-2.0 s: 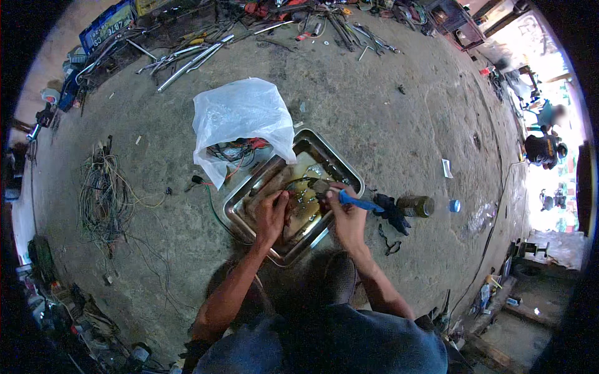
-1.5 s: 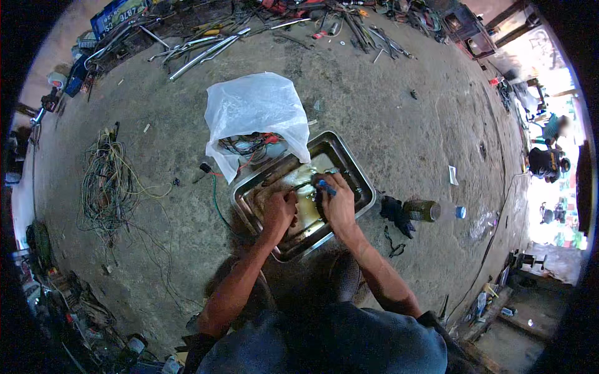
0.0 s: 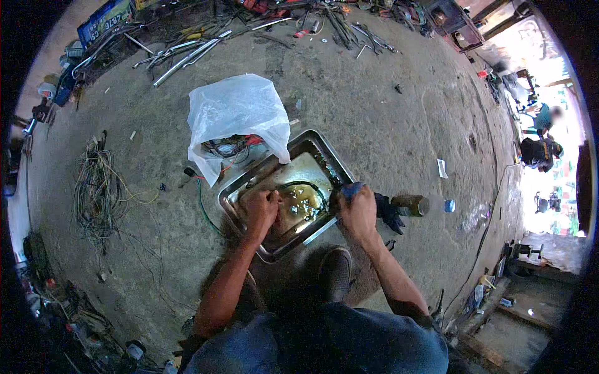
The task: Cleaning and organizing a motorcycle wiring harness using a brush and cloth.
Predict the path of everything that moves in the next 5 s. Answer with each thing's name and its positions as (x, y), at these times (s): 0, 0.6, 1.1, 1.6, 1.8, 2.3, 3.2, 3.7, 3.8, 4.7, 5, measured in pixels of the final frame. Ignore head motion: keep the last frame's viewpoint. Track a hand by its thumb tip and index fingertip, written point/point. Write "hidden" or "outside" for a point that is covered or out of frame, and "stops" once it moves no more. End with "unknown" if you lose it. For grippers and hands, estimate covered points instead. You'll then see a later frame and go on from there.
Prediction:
blue-handled paintbrush: (346, 192) (350, 192) (306, 210) (316, 187) (304, 215) (351, 193) (362, 194) stops
short green and black wire harness: (306, 184) (304, 179) (297, 180) (291, 189) (298, 183) (303, 176) (333, 203) (345, 207) (343, 181) (309, 176) (324, 206)
black cloth rag: (388, 213) (388, 213) (388, 213) (388, 213) (388, 213) (386, 212) (382, 210) (399, 230) (366, 212) (304, 200) (313, 229)
left hand: (279, 191)/(276, 199) (279, 189)/(280, 192) (281, 180)/(295, 184) (284, 180)/(300, 192) (280, 178)/(296, 190) (280, 178)/(288, 195) (319, 233)/(319, 236) (310, 249)/(320, 236) (306, 253)/(316, 242) (311, 199)/(306, 181) (322, 215)/(323, 208)
right hand: (342, 195)/(348, 193) (339, 195)/(342, 191) (301, 210)/(297, 203) (315, 186)/(311, 178) (303, 208)/(297, 204) (349, 194)/(347, 188) (384, 223)/(395, 210) (432, 226)/(426, 217) (399, 207)/(398, 199) (332, 210)/(322, 172) (333, 210)/(324, 189)

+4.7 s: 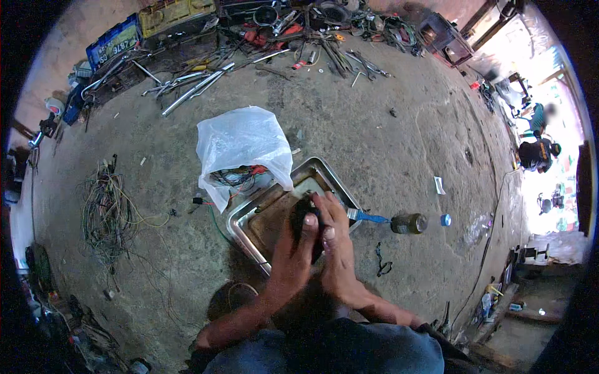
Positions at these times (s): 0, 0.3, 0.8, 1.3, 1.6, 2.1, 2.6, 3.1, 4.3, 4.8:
short green and black wire harness: (311, 201) (324, 227) (322, 223) (317, 223) (327, 195) (334, 213) (341, 232) (331, 217) (367, 276) (307, 240)
black cloth rag: (307, 223) (316, 248) (302, 237) (275, 236) (213, 269) (332, 196) (328, 242) (309, 224) (338, 263) (261, 230)
left hand: (312, 221)/(308, 206) (323, 235)/(324, 230) (277, 215)/(279, 205) (255, 228)/(238, 225) (204, 246)/(192, 238) (330, 240)/(314, 208) (310, 247)/(309, 237) (296, 242)/(293, 215) (316, 284)/(318, 257) (251, 245)/(249, 224)
right hand: (331, 229)/(321, 197) (332, 230)/(324, 212) (334, 226)/(330, 222) (338, 220)/(333, 221) (374, 184)/(366, 193) (342, 228)/(343, 223) (344, 234)/(340, 230) (351, 216)/(342, 217) (355, 301)/(345, 279) (360, 251)/(360, 243)

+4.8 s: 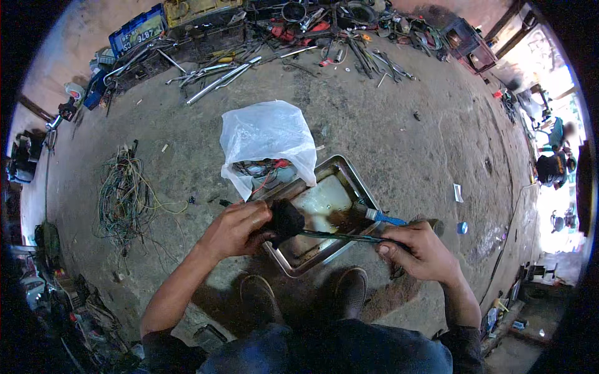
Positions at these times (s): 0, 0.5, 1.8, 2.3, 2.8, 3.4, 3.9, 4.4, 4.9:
short green and black wire harness: (328, 236) (333, 245) (275, 198) (293, 212) (285, 200) (281, 169) hidden hidden hidden
black cloth rag: (284, 222) (311, 233) (273, 214) (247, 217) (245, 205) (233, 208) (250, 225) (234, 215) (265, 231)
left hand: (270, 237)/(270, 217) (290, 244)/(292, 230) (269, 220)/(265, 208) (221, 223)/(229, 212) (243, 170)/(237, 179) (220, 176)/(224, 182) (247, 193)/(248, 194) (226, 189)/(227, 191) (243, 229)/(254, 217)
right hand: (379, 251)/(380, 243) (353, 257)/(348, 245) (297, 220)/(293, 210) (305, 206)/(294, 206) (292, 181)/(287, 192) (302, 154)/(297, 158) (275, 158)/(278, 153) (234, 150)/(234, 136) (264, 234)/(262, 210)

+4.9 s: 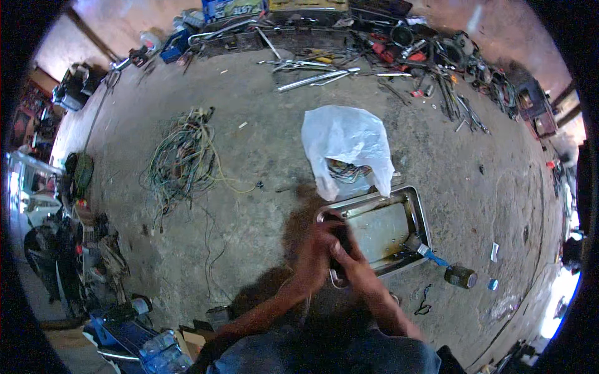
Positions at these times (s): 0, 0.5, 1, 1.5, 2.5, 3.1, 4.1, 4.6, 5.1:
black cloth rag: (337, 238) hidden hidden hidden hidden hidden (379, 365) outside outside
large tangled wiring harness: (183, 161) (183, 161) (186, 160) (142, 132) (523, 28) hidden (469, 201) (455, 195) (435, 194)
left hand: (321, 231)/(330, 222) (194, 149)/(187, 141) (175, 171)/(167, 164) (108, 93)/(109, 107) unknown
right hand: (335, 241)/(338, 217) (409, 329)/(414, 326) (392, 349)/(395, 350) (374, 355)/(376, 355) (393, 332)/(392, 332) (369, 349)/(367, 348) (372, 362)/(379, 359) (513, 236)/(509, 231) (483, 168)/(475, 167)

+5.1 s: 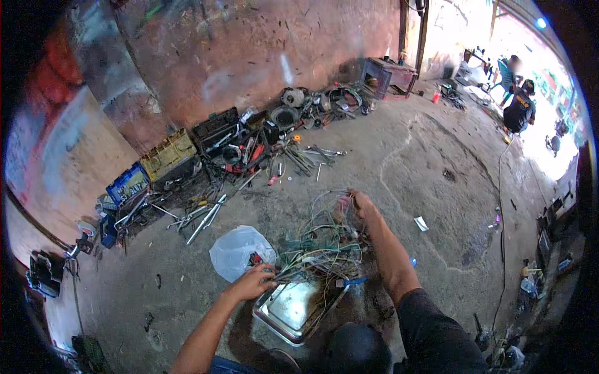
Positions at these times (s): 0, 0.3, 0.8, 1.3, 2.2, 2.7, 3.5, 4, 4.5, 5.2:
large tangled wiring harness: (323, 241) (346, 222) (405, 85) (369, 169) (334, 227) (332, 238) (342, 237) (339, 249) (352, 239) (361, 236)
left hand: (276, 286)/(274, 278) (300, 242)/(297, 233) (382, 196)/(380, 176) (283, 174)/(302, 183) (287, 195)/(311, 198) (317, 215)/(325, 211) (335, 230)/(327, 212) (318, 215)/(332, 217) (290, 214)/(303, 217) (315, 216)/(295, 190)
right hand: (351, 188)/(344, 194) (372, 111)/(372, 115) outside (390, 116)/(383, 120) (349, 218)/(346, 194) (325, 215)/(325, 208) (342, 226)/(360, 226) (372, 201)/(366, 221) (440, 180)/(427, 191) (437, 144)/(430, 163)

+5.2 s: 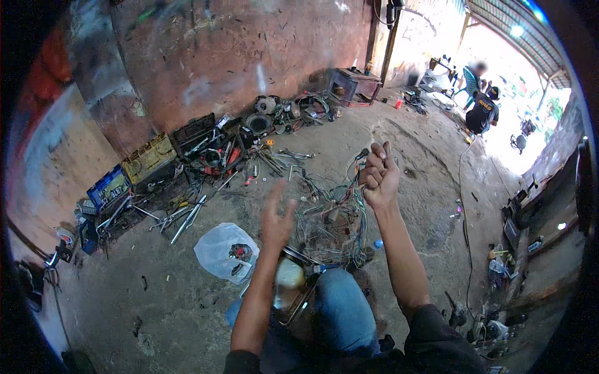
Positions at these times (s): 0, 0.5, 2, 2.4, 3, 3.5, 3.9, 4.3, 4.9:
large tangled wiring harness: (335, 215) (336, 220) (338, 177) (332, 161) (335, 171) (330, 175) (336, 193) (337, 199) (295, 202)
left hand: (297, 203)/(279, 183) (325, 221)/(317, 205) (294, 168)/(294, 155) (320, 87)/(338, 95) (279, 84)/(304, 100) (259, 95)/(292, 111) (251, 119)/(292, 131) (276, 130)/(312, 142) (302, 155)/(298, 149)
right hand: (391, 143)/(386, 157) (385, 150)/(381, 168) (369, 154)/(358, 142) (348, 148)/(343, 150) (372, 97)/(371, 115) (377, 105)/(350, 92) (371, 139)/(344, 109) (361, 183)/(340, 116) (336, 120)/(278, 131)

